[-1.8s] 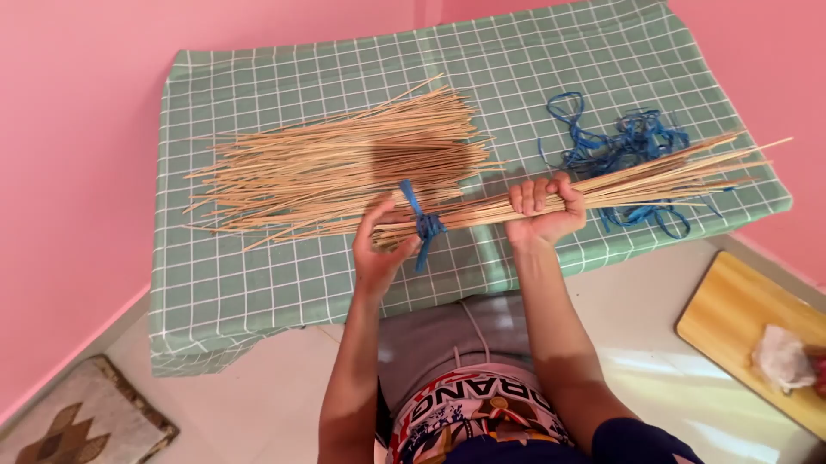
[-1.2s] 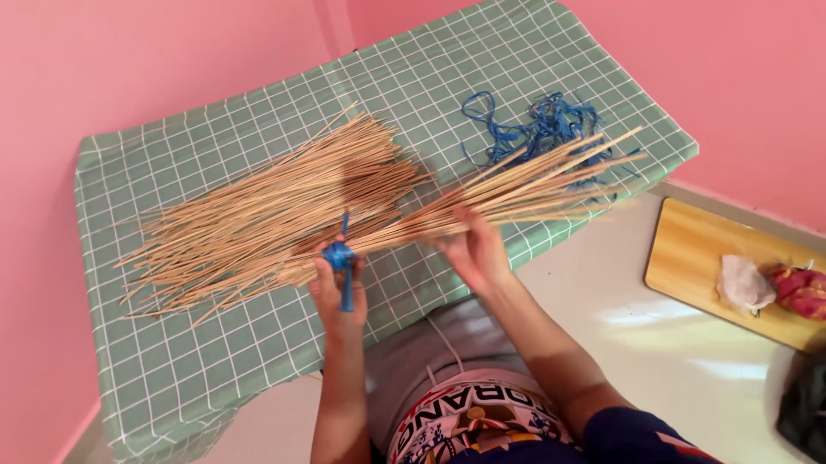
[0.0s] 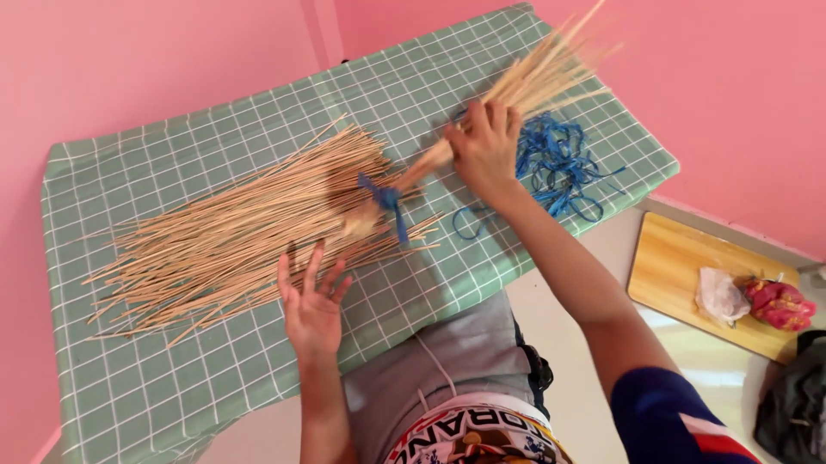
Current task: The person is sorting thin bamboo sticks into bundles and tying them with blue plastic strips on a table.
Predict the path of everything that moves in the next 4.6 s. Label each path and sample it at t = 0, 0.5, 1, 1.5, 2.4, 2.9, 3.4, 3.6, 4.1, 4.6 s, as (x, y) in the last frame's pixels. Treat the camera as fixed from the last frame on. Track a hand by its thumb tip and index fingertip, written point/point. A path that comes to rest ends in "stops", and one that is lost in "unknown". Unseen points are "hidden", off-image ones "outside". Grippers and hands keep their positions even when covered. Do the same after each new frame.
bamboo stick bundle tied with blue strip: (471, 133) (485, 111) (474, 125) (461, 135) stops
small untied bunch of bamboo sticks: hidden hidden hidden hidden hidden hidden (228, 312) (233, 307) (230, 310) (252, 303)
left hand: (289, 290)/(282, 257) (316, 296)/(320, 270) (310, 291)/(318, 278) (314, 290)/(316, 278) (352, 298)/(361, 283) (287, 251)/(291, 233) (259, 258)/(303, 238) (262, 259)/(304, 241) (259, 260)/(292, 234) (260, 260)/(309, 253)
right hand: (445, 127)/(453, 132) (472, 107)/(478, 101) (463, 141)/(456, 104) (335, 236)/(334, 226) (339, 211)/(327, 212) (374, 209)/(367, 213) (363, 202)/(347, 203) (346, 204)/(335, 192) (344, 197)/(337, 200) (343, 236)/(345, 216)

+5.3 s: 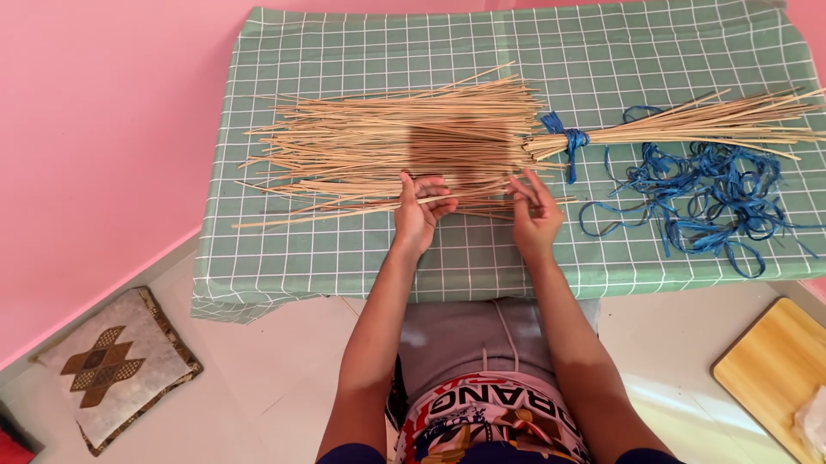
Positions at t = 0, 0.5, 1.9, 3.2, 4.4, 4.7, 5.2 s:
left hand: (397, 174)/(441, 179) (391, 176)/(435, 180) (445, 179)/(459, 183) (421, 176)/(447, 195) (409, 177)/(437, 199) stops
right hand: (517, 195)/(527, 169) (522, 191)/(524, 168) (484, 198)/(479, 195) (532, 196)/(559, 176) (531, 192)/(526, 183) (520, 208)/(525, 198) (553, 196)/(549, 197)

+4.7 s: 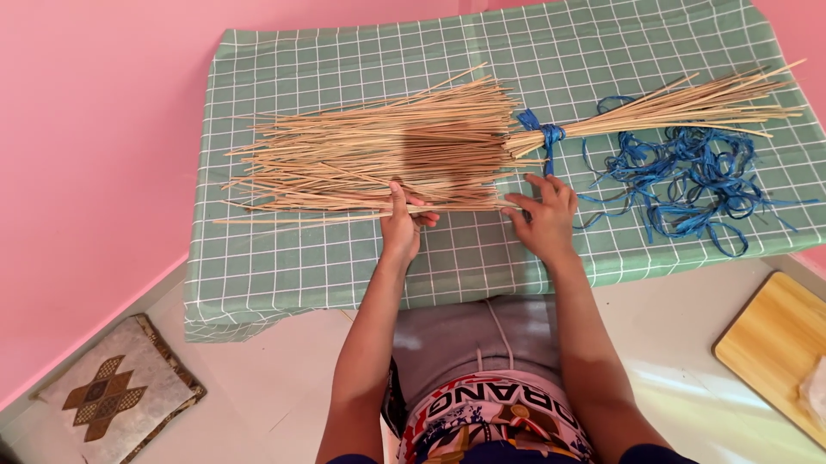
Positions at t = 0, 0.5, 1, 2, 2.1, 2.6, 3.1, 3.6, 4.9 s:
left hand: (387, 186)/(418, 206) (387, 187)/(421, 203) (407, 193)/(430, 206) (389, 187)/(419, 205) (392, 188)/(420, 206) stops
right hand: (502, 208)/(505, 198) (531, 194)/(527, 196) (468, 213)/(471, 212) (507, 192)/(516, 188) (506, 195)/(514, 189) (498, 199)/(502, 191) (512, 195)/(510, 184) (500, 204)/(493, 203) (489, 193)/(500, 169)

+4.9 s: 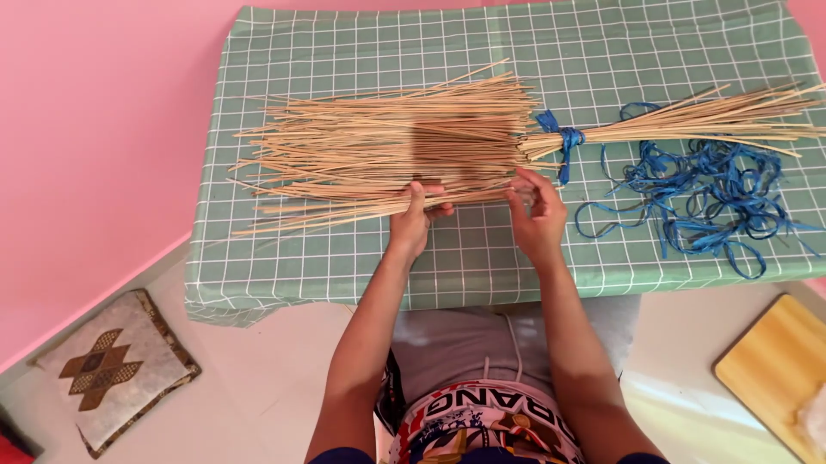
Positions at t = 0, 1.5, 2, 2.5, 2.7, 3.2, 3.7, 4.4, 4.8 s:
small untied bunch of bamboo sticks: (381, 209) (373, 209) (364, 205) (377, 211) stops
left hand: (409, 181)/(439, 188) (414, 181)/(437, 176) (433, 188)/(446, 180) (413, 182)/(437, 186) stops
right hand: (505, 190)/(518, 167) (518, 155)/(518, 152) (452, 197)/(453, 196) (512, 185)/(540, 161) (523, 189)/(549, 167) (520, 197)/(560, 168) (508, 201)/(543, 168) (499, 202)/(503, 192) (518, 188)/(515, 190)

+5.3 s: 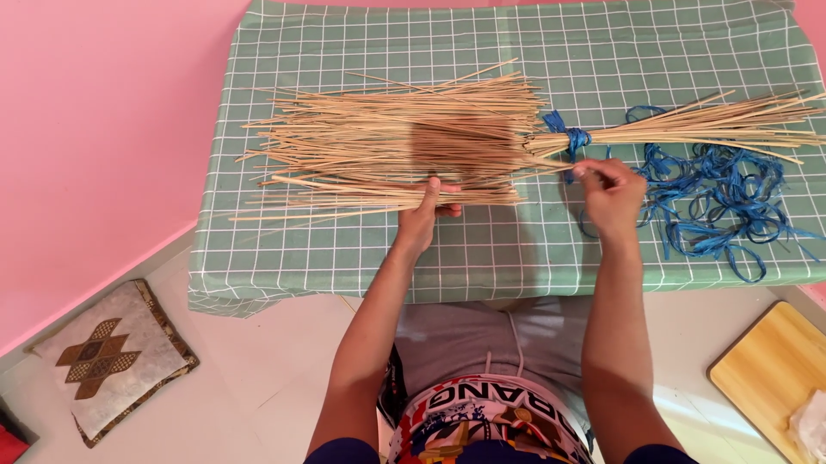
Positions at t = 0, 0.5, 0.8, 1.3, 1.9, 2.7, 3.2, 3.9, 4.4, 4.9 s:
left hand: (432, 177)/(454, 187) (438, 177)/(447, 164) (437, 179)/(452, 180) (430, 174)/(445, 179) (429, 174)/(443, 180) (437, 177)/(449, 183) (431, 174)/(443, 182) (433, 178)/(448, 185) (449, 182)/(458, 182) (433, 174)/(443, 177)
right hand: (576, 170)/(576, 166) (531, 181)/(531, 181) (496, 191)/(501, 183) (517, 191)/(526, 183) (518, 194)/(523, 186) (491, 209)/(515, 173) (509, 199)/(514, 183) (568, 176)/(566, 175) (501, 194)/(497, 192) (513, 189)/(544, 165)

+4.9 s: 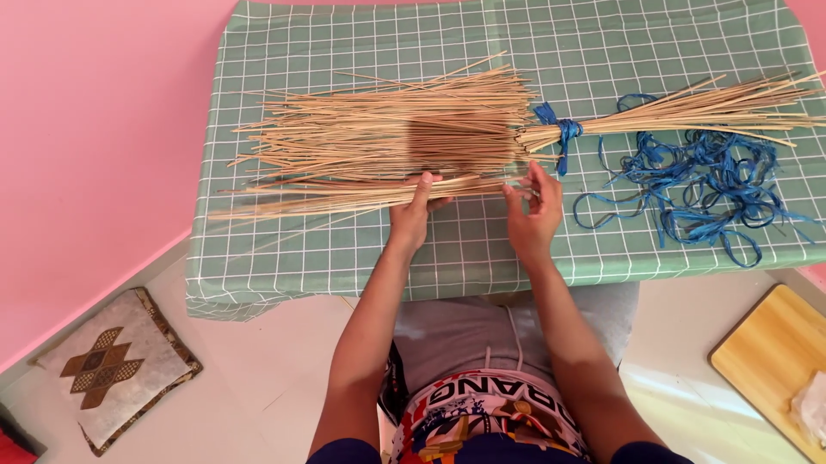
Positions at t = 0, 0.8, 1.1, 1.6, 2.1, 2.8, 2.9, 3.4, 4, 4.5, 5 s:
left hand: (425, 174)/(435, 176) (435, 178)/(438, 180) (436, 178)/(438, 181) (435, 178)/(438, 181) (435, 179)/(439, 182) (441, 183)/(445, 171) (436, 181)/(441, 176) (434, 179)/(438, 176) (433, 180)/(434, 178) (433, 179)/(435, 179) (440, 185)/(438, 168)
right hand: (505, 186)/(534, 161) (484, 202)/(494, 180) (485, 202)/(494, 180) (488, 196)/(493, 179) (503, 188)/(508, 191) (454, 186)/(449, 186) (464, 183)/(462, 169) (496, 196)/(524, 162) (496, 190)/(497, 169) (484, 195)/(487, 193) (509, 185)/(508, 181)

